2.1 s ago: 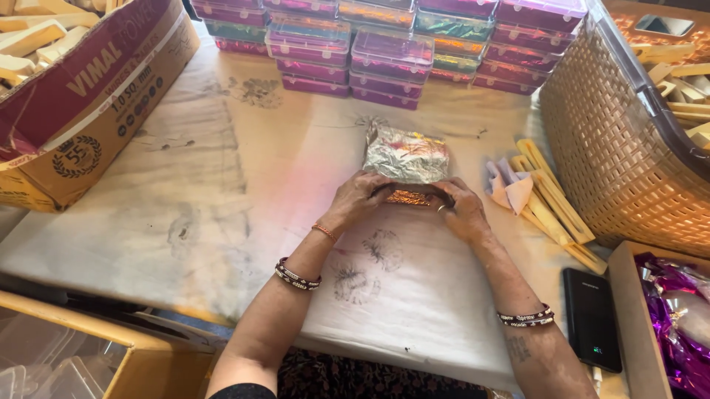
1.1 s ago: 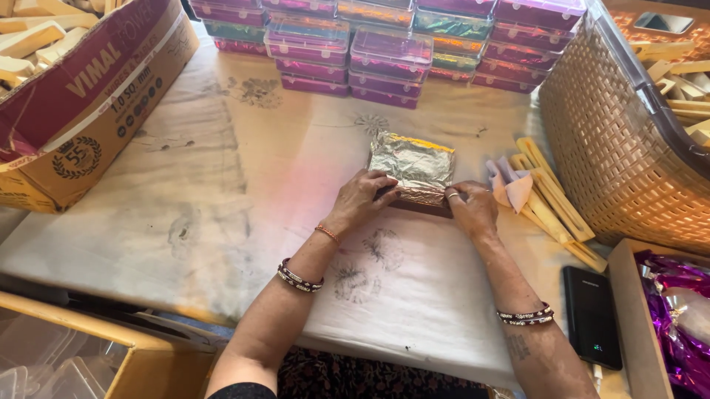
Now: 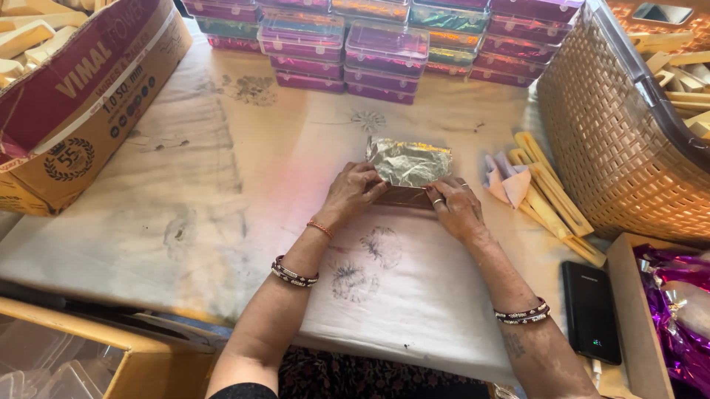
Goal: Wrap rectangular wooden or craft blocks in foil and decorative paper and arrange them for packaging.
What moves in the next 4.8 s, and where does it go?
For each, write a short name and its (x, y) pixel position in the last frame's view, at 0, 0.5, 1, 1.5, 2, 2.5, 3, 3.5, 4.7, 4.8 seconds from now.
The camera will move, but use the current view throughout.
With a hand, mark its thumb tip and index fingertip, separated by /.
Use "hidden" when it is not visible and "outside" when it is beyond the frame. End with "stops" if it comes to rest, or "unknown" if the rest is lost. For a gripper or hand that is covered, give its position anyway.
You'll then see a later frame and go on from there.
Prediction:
left hand: (384, 187)/(381, 183) (386, 192)/(382, 182) (380, 197)/(383, 179) (382, 189)/(377, 185) (384, 202)/(383, 183) (381, 190)/(380, 178) (380, 187)/(375, 182) (382, 202)/(380, 182) stops
right hand: (430, 191)/(427, 186) (434, 189)/(436, 186) (424, 201)/(425, 185) (428, 189)/(432, 186) (429, 196)/(432, 181) (427, 200)/(426, 186) (430, 192)/(430, 188) (423, 206)/(428, 185) stops

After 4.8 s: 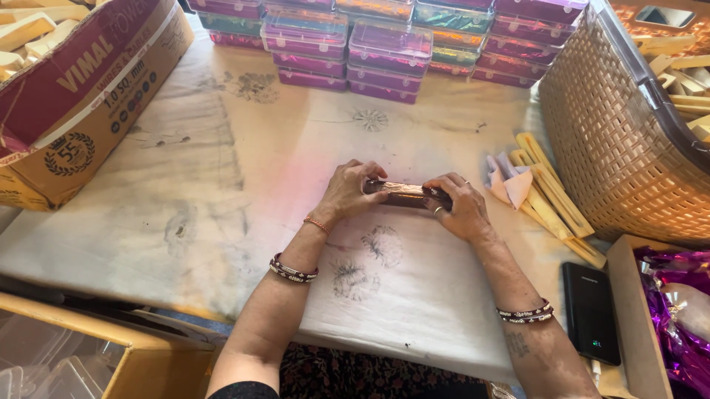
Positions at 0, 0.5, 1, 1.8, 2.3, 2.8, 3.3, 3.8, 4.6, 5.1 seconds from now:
copper and silver foil roll: (406, 194) (407, 197) (408, 199) (406, 197) (405, 193) (404, 186) (405, 187) (410, 187) (515, 102) (512, 104)
left hand: (385, 195)/(382, 177) (386, 186)/(381, 183) (388, 199)/(385, 173) (386, 187)/(379, 181) (383, 202)/(385, 180) (375, 184)/(377, 174) (382, 190)/(382, 176) (380, 186)/(382, 175) (401, 210)/(403, 192) (402, 210)/(403, 193)
right hand: (428, 203)/(427, 186) (430, 196)/(428, 189) (427, 201)/(429, 179) (430, 190)/(430, 188) (434, 185)/(434, 185) (431, 188)/(429, 178) (434, 199)/(430, 181) (436, 202)/(430, 184) (521, 125)/(532, 115) (509, 124)/(519, 119)

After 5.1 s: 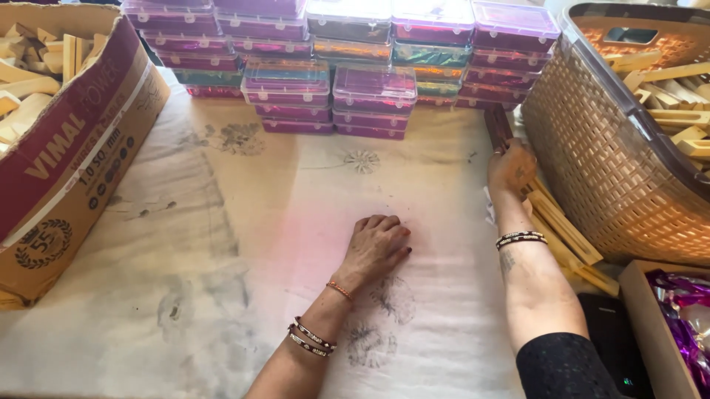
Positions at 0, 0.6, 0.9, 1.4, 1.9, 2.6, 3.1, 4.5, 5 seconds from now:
pale pink cloth: (490, 206) (490, 206) (490, 206) (490, 206) (504, 216) (528, 274) (535, 273) stops
yellow slotted block: hidden hidden hidden hidden hidden hidden hidden (420, 246) (434, 239)
yellow slotted block: hidden hidden hidden hidden hidden hidden hidden (417, 229) (436, 222)
left hand: (406, 251)/(405, 234) (407, 251)/(406, 233) (408, 250)/(406, 233) (405, 248)/(405, 233) (402, 248)/(404, 232) (401, 248)/(403, 231) (401, 248)/(402, 230) (404, 250)/(401, 215) (409, 257)/(403, 227)
right hand: (498, 148)/(508, 143) (490, 156)/(505, 153) (498, 153)/(511, 152) (539, 191)/(539, 186) (502, 200)/(513, 193) (508, 245)/(496, 239) (517, 222)/(541, 198) (426, 241)/(421, 216) (517, 211)/(528, 192)

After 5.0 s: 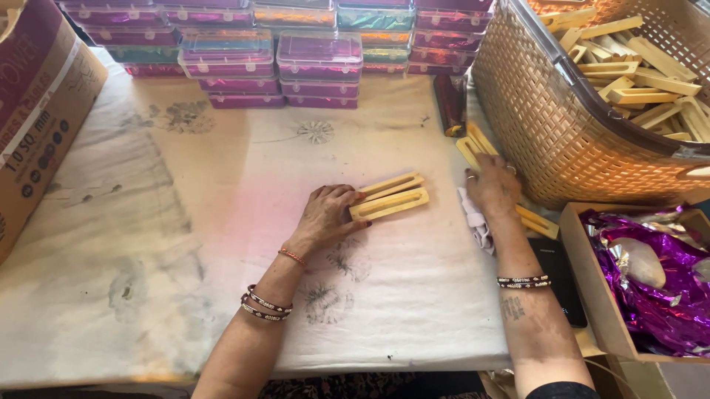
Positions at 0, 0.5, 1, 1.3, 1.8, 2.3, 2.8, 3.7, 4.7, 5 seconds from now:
pale pink cloth: (475, 224) (475, 224) (470, 232) (461, 232) (373, 219) (401, 198) (419, 179) (385, 178) (372, 192) (402, 179)
yellow slotted block: (389, 205) (389, 205) (352, 188) (356, 185) (318, 170) (353, 187) (373, 194) (381, 199) (374, 197) (381, 195)
yellow slotted block: (388, 187) (387, 188) (341, 172) (344, 173) (305, 163) (301, 170) stops
pair of yellow slotted blocks: (479, 151) (484, 162) (489, 175) stops
left hand: (366, 224)/(360, 196) (365, 227)/(360, 197) (317, 193)/(316, 177) (338, 201)/(333, 179) (304, 181)/(295, 176) (347, 205)/(339, 187) (351, 209)/(348, 199) (361, 199)/(357, 184) (365, 207)/(360, 191) (363, 210)/(360, 193)
right hand: (469, 174)/(478, 155) (475, 174)/(488, 166) (450, 222)/(451, 198) (446, 213)/(436, 199) (373, 234)/(366, 198) (402, 196)/(405, 167) (429, 178)/(425, 163) (395, 180)/(398, 168) (386, 202)/(378, 178) (414, 176)/(413, 166)

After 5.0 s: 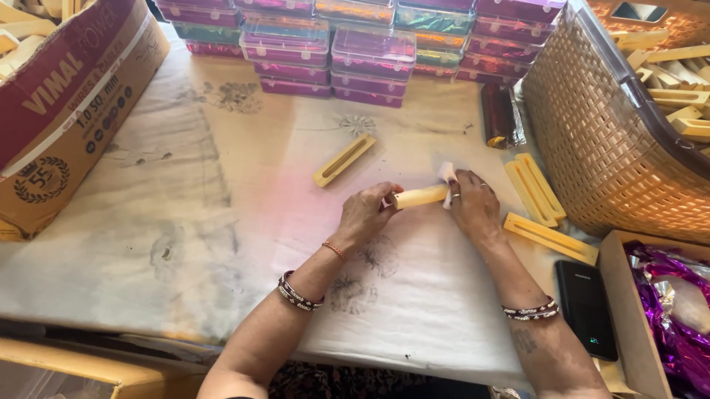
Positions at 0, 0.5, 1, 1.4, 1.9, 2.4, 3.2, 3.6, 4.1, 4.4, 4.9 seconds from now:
pale pink cloth: (448, 183) (435, 188) (392, 190) (450, 189) (453, 179) (414, 197) (425, 194) (403, 191) (452, 178) (391, 193) (420, 178)
left hand: (401, 209)/(400, 192) (401, 209)/(392, 207) (400, 197)/(393, 179) (407, 216)/(404, 189) (401, 213)/(398, 201) (398, 204)/(394, 204) (394, 193)/(398, 191) (402, 206)/(397, 194) (400, 203)/(393, 199) (395, 194)/(390, 176) (407, 225)/(403, 197)
right hand: (455, 182)/(455, 172) (444, 194)/(440, 175) (415, 205)/(404, 183) (455, 188)/(452, 171) (462, 189)/(459, 168) (426, 207)/(421, 189) (431, 199)/(427, 178) (418, 203)/(410, 181) (459, 185)/(458, 168) (411, 208)/(405, 181) (428, 193)/(425, 174)

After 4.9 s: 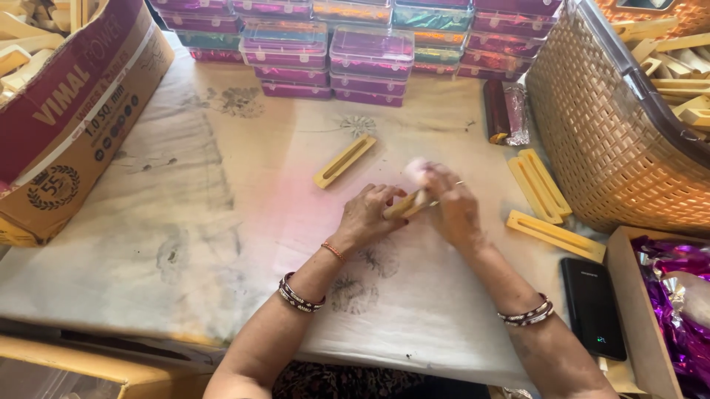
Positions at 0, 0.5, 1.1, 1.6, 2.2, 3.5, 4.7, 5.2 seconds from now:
pale pink cloth: (418, 176) (456, 169) (440, 173) (393, 197) (393, 194) (391, 191) (427, 169) (447, 171)
yellow slotted block: (410, 204) (419, 191) (408, 190) (401, 205) (417, 191) (419, 193) (409, 193) (416, 189)
left hand: (406, 224)/(402, 195) (397, 202)/(398, 192) (395, 194)/(396, 184) (401, 215)/(397, 189) (399, 208)/(395, 197) (405, 209)/(397, 184) (401, 202)/(399, 185) (402, 202)/(398, 190)
right hand: (427, 191)/(424, 172) (461, 179)/(464, 168) (445, 185)/(447, 177) (416, 207)/(404, 185) (412, 206)/(407, 189) (419, 199)/(406, 182) (442, 185)/(442, 173) (462, 189)/(456, 168)

